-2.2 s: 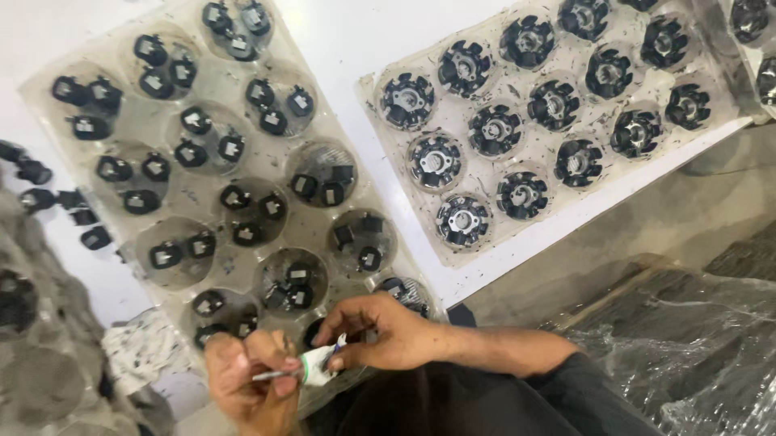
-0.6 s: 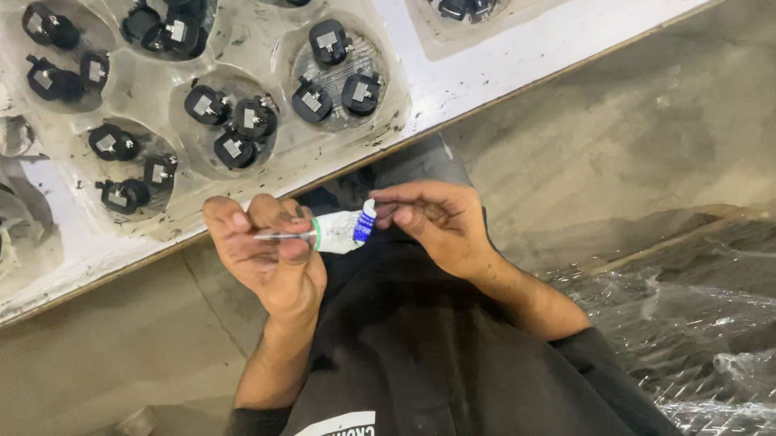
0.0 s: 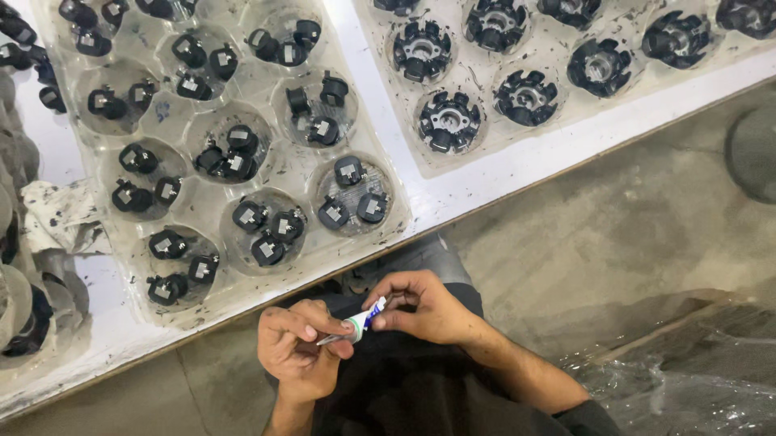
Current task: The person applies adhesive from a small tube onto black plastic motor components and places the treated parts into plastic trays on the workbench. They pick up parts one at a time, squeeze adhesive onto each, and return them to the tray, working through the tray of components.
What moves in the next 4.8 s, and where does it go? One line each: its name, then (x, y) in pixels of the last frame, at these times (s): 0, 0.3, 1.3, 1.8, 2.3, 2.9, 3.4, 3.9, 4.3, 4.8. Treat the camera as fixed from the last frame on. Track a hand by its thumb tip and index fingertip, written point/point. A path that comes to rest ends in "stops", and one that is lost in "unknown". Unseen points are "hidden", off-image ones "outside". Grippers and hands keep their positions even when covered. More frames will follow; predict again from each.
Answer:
small adhesive tube: (358, 325) (361, 327) (339, 327) (340, 327) (330, 338) (326, 345) (346, 324) (379, 279) (506, 214) (531, 222)
small blade with taped handle: hidden hidden hidden hidden hidden hidden hidden (486, 62) (486, 62) (492, 85)
left hand: (347, 335)/(307, 328) (346, 334)/(306, 316) (315, 326)/(283, 297) (313, 325)/(286, 293) (291, 329)/(277, 294) (296, 344)/(265, 309) (323, 334)/(277, 323) (365, 301)/(314, 273) (430, 180)/(436, 149) (463, 99)/(487, 81)
right hand: (375, 322)/(368, 307) (370, 348)/(371, 326) (360, 340)/(354, 328) (350, 339)/(360, 330) (376, 348)/(361, 355) (347, 365)/(347, 350) (372, 333)/(348, 313) (393, 285)/(388, 267) (520, 223)/(514, 207) (543, 230)/(544, 212)

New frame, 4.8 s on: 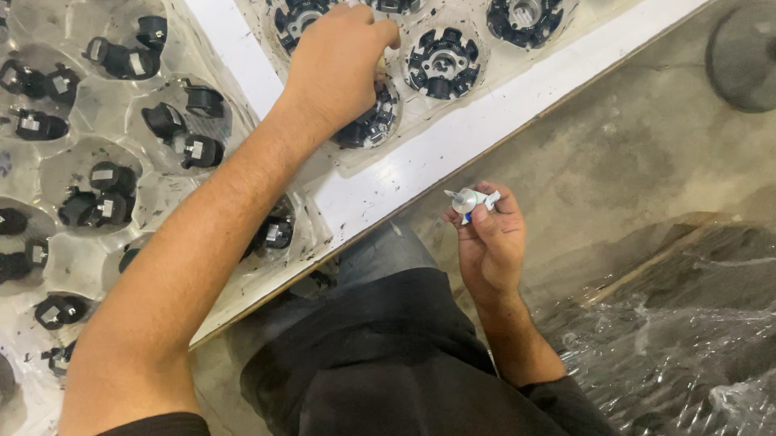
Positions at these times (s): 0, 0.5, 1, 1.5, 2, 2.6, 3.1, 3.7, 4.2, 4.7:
small adhesive tube: (469, 201) (405, 225) (302, 300) (405, 271) (433, 223) (388, 196) (386, 215) stops
small blade with taped handle: (388, 55) (267, 261) (377, 228) (444, 209) (489, 196) (442, 172) (425, 182) stops
left hand: (373, 70)/(393, 44) (342, 244)/(335, 220) (257, 306)/(280, 295) (365, 286)/(375, 270) (437, 237)/(436, 208) (411, 196)/(401, 181) (404, 200)/(398, 188) (403, 201)/(400, 196) stops
right hand: (483, 210)/(483, 187) (416, 240)/(419, 208) (323, 322)/(331, 291) (395, 271)/(395, 228) (480, 191)/(496, 181) (452, 176)/(457, 162) (433, 195)/(440, 189) (435, 197)/(433, 191) (437, 194)/(437, 189) (442, 194)/(438, 186)

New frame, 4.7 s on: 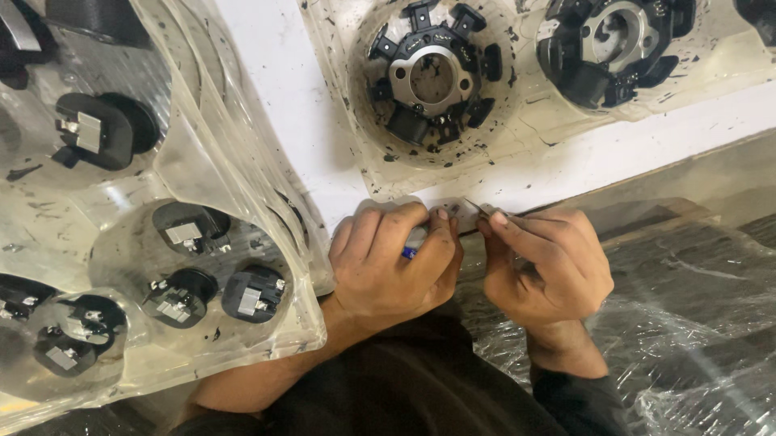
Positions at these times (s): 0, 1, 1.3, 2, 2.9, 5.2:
small adhesive tube: (416, 240) (422, 235) (422, 232) (429, 271) (361, 349) (385, 276)
small blade with taped handle: (481, 211) (469, 205) (478, 214) (489, 193) stops
left hand: (444, 222)/(440, 223) (451, 233)/(445, 217) (444, 226)/(442, 220) (466, 269)/(453, 275) (323, 357)/(345, 348) unknown
right hand: (493, 216)/(498, 217) (492, 214)/(483, 211) (498, 226)/(494, 223) (500, 249)/(499, 247) (382, 343)/(394, 336) (398, 297)/(419, 260)

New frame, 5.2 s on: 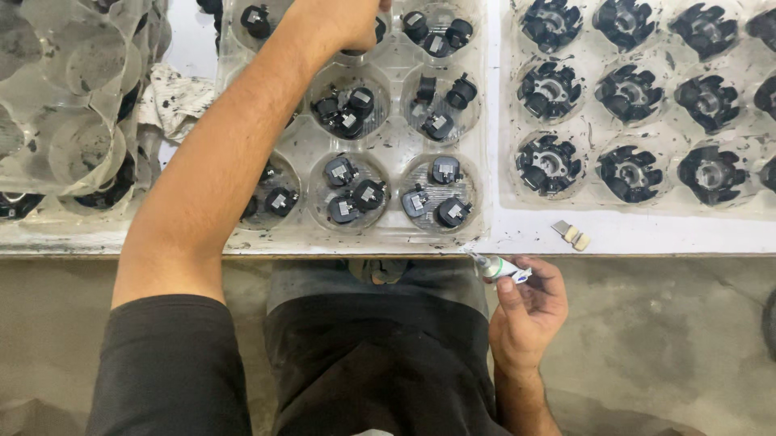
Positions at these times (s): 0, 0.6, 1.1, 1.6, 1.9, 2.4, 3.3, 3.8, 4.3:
small adhesive tube: (500, 269) (492, 264) (492, 264) (488, 264) (494, 267) (514, 262) (481, 285) stops
small black coil bobbin: hidden hidden hidden (396, 51) (393, 53) (429, 180) (428, 241) stops
right hand: (506, 283)/(524, 263) (496, 275)/(511, 256) (494, 274)/(509, 255) (491, 275)/(505, 257) (496, 276)/(513, 257) (506, 273)/(544, 271) (480, 283)/(493, 311) (483, 281)/(498, 308) (486, 285)/(501, 307)

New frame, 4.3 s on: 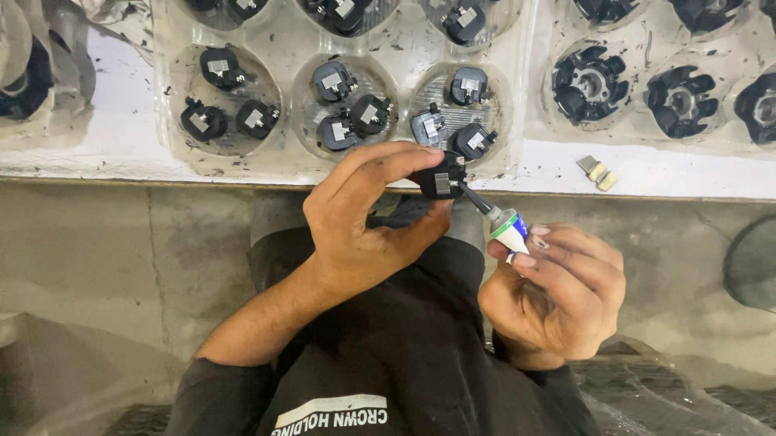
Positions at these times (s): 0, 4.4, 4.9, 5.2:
small adhesive tube: (508, 229) (613, 247) (594, 240) (597, 234)
right hand: (507, 228)/(527, 256) (620, 259)/(632, 250) (601, 251)/(615, 241) (602, 244)/(618, 229)

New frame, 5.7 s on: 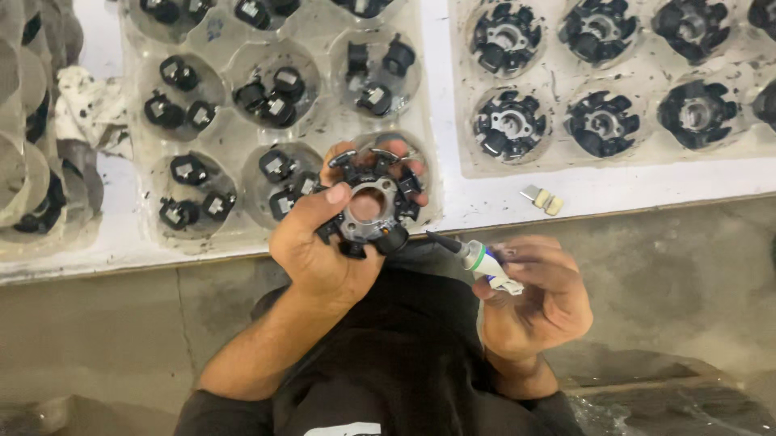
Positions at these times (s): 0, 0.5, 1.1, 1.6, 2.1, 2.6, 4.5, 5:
small adhesive tube: (485, 263) (450, 289) (460, 284) (464, 286) (464, 282) (461, 281) (551, 245) (571, 254)
black stator ring with metal hub: (367, 203) (394, 235) (404, 237) (394, 240) (387, 231) (376, 233) outside outside
left hand: (339, 191)/(361, 140) (342, 253)/(368, 212) (366, 250)/(380, 220) (363, 249)/(378, 219) (324, 225)/(360, 192) (325, 215)/(369, 191) outside (502, 300)/(488, 204)
right hand: (477, 274)/(515, 272) (446, 291)/(482, 297) (462, 280)/(487, 296) (464, 281)/(491, 295) (445, 295)/(507, 296) (451, 286)/(501, 293) (555, 257)/(572, 248) (593, 277)/(595, 257)

